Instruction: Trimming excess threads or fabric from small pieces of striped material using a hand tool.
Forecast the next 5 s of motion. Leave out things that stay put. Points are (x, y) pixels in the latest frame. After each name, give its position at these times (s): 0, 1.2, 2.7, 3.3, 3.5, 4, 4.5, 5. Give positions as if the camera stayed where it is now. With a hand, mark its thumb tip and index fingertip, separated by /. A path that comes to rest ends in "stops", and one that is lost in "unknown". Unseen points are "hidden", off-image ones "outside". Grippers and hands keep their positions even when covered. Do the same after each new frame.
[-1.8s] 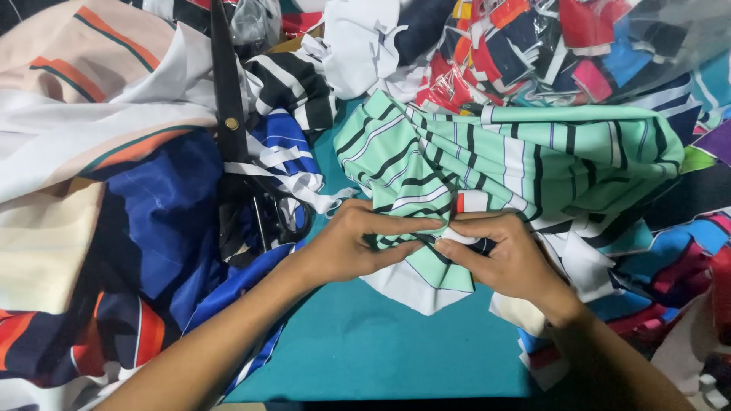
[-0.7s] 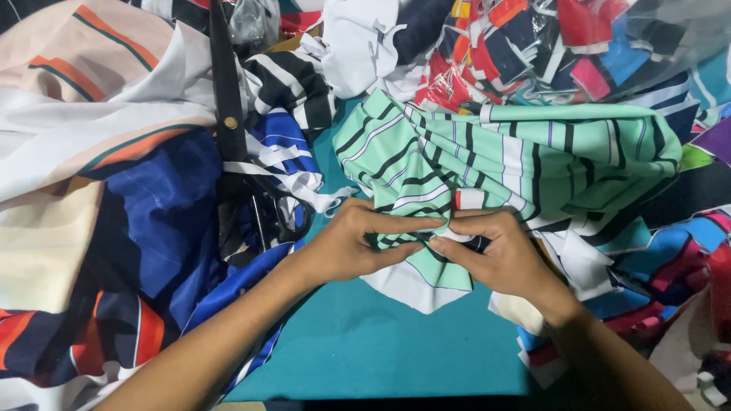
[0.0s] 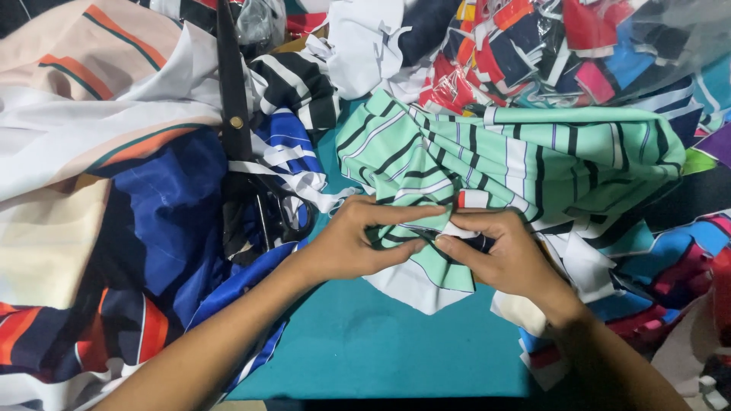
left hand: (423, 243)/(446, 210) (398, 227)/(428, 210) (402, 233)/(433, 209) (400, 236)/(431, 209) (401, 236)/(432, 209) stops

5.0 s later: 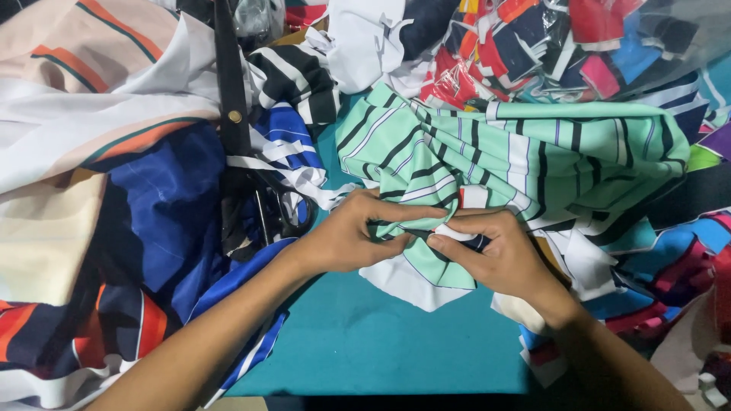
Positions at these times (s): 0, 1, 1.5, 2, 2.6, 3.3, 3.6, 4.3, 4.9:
fabric-wrapped thread snips: (456, 235) (463, 219) (474, 216) (465, 233) (486, 216) (468, 223) stops
left hand: (405, 236)/(438, 208) (394, 207)/(425, 159) (392, 204)/(416, 200) (410, 202)/(433, 208) (383, 190)/(384, 165) (417, 216)/(433, 194) (409, 207)/(423, 184) (413, 218)/(427, 182) (415, 226)/(431, 193)
right hand: (434, 238)/(427, 241) (437, 232)/(436, 207) (449, 216)/(454, 206) (431, 234)/(442, 235) (450, 216)/(459, 227) (437, 228)/(445, 229) (441, 228)/(452, 219) (444, 228)/(437, 217) (442, 228)/(441, 219)

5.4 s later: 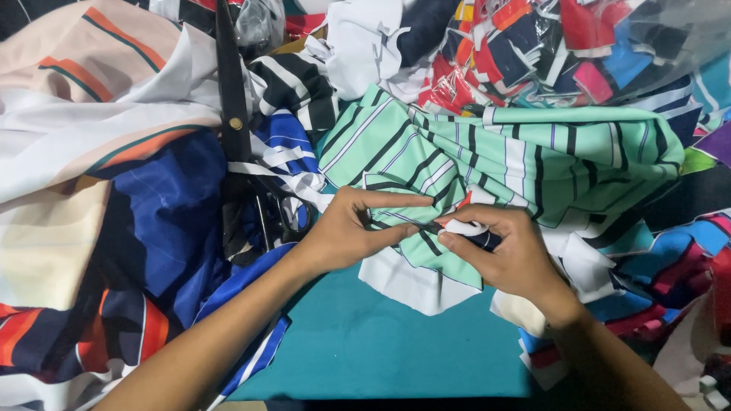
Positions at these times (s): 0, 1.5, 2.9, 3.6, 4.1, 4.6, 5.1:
left hand: (414, 233)/(430, 198) (417, 234)/(434, 196) (416, 237)/(433, 203) (417, 236)/(435, 201) (412, 224)/(420, 195) (406, 223)/(425, 213) (406, 225)/(425, 212)

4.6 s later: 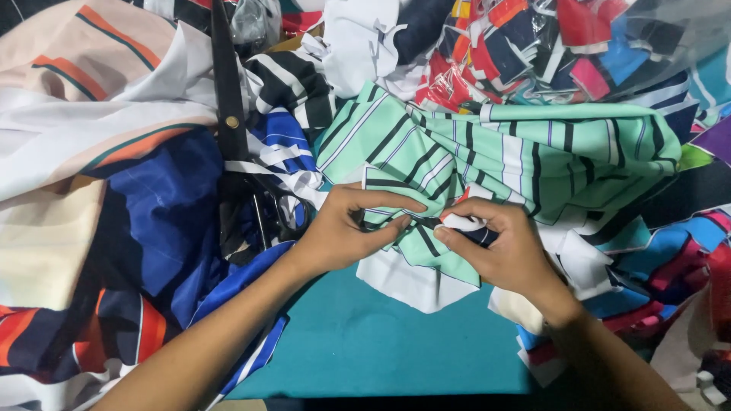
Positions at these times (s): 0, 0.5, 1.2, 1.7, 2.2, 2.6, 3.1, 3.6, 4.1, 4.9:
left hand: (403, 221)/(421, 210) (403, 223)/(421, 210) (403, 224)/(422, 210) (404, 226)/(422, 212) (405, 226)/(424, 210) (404, 228)/(425, 211) (407, 230)/(428, 211) (407, 232)/(428, 213) (408, 234)/(429, 213) (412, 236)/(433, 213)
right hand: (440, 234)/(438, 221) (440, 234)/(438, 224) (437, 234)/(433, 224) (435, 236)/(432, 228) (432, 235)/(432, 228) (430, 235)/(432, 231) (429, 234)/(434, 233) (428, 233)/(434, 234) (425, 230)/(434, 237) (424, 230)/(428, 234)

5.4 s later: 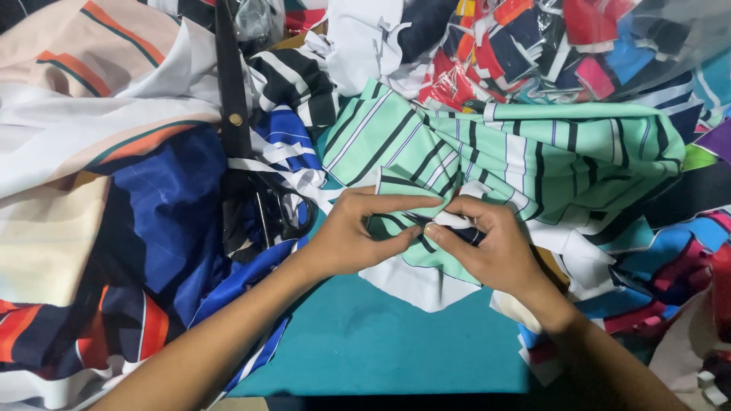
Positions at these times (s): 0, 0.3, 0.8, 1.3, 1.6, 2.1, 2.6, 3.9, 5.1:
fabric-wrapped thread snips: (452, 224) (461, 216) (460, 223) (468, 213) (466, 218) (465, 220) (463, 223) stops
left hand: (408, 227)/(434, 197) (390, 205)/(417, 163) (410, 224)/(426, 168) (408, 212)/(425, 195) (406, 208)/(419, 176) (405, 220)/(427, 191) (408, 229)/(433, 200) (410, 234)/(441, 209) (409, 234)/(439, 207)
right hand: (427, 227)/(428, 225) (438, 225)/(436, 209) (433, 230)/(434, 225) (438, 219)/(442, 215) (444, 228)/(445, 202) (442, 230)/(450, 225) (437, 228)/(449, 227) stops

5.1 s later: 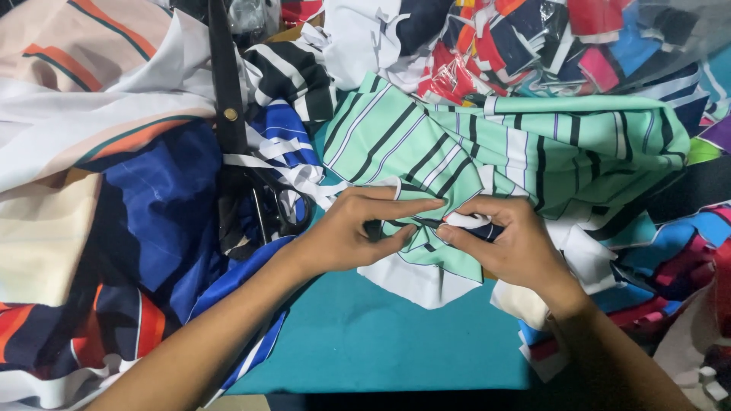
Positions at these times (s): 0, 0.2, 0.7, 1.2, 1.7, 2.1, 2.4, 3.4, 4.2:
left hand: (410, 230)/(440, 203) (410, 230)/(440, 203) (411, 232)/(439, 203) (411, 230)/(439, 202) (412, 230)/(440, 201) (414, 231)/(442, 202) (415, 231)/(443, 201) (417, 232)/(447, 195) (391, 183)/(408, 181)
right hand: (439, 228)/(449, 228) (438, 228)/(449, 227) (437, 227)/(450, 225) (436, 228)/(448, 226) (438, 227)/(449, 226) (435, 227)/(448, 226) (435, 226)/(445, 224) (433, 225)/(438, 223) (449, 219)/(443, 209)

